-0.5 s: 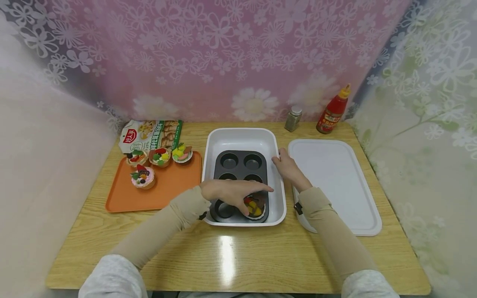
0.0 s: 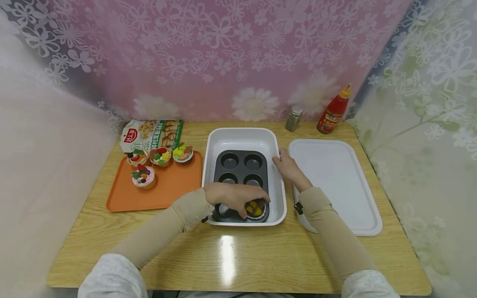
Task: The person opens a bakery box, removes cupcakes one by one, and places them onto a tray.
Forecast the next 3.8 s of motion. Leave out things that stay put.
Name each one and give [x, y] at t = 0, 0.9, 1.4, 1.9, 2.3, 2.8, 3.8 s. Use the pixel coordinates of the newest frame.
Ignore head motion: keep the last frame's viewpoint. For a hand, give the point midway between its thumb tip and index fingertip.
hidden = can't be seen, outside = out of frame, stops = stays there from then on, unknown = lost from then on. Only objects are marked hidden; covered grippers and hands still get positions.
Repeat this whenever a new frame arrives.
cupcake with yellow fruit and chocolate topping: [255, 208] [258, 208] [259, 205] [257, 192] [242, 173] [200, 162] [168, 172]
left hand: [264, 210] [266, 210] [268, 206] [269, 191] [253, 172] [212, 160] [178, 168]

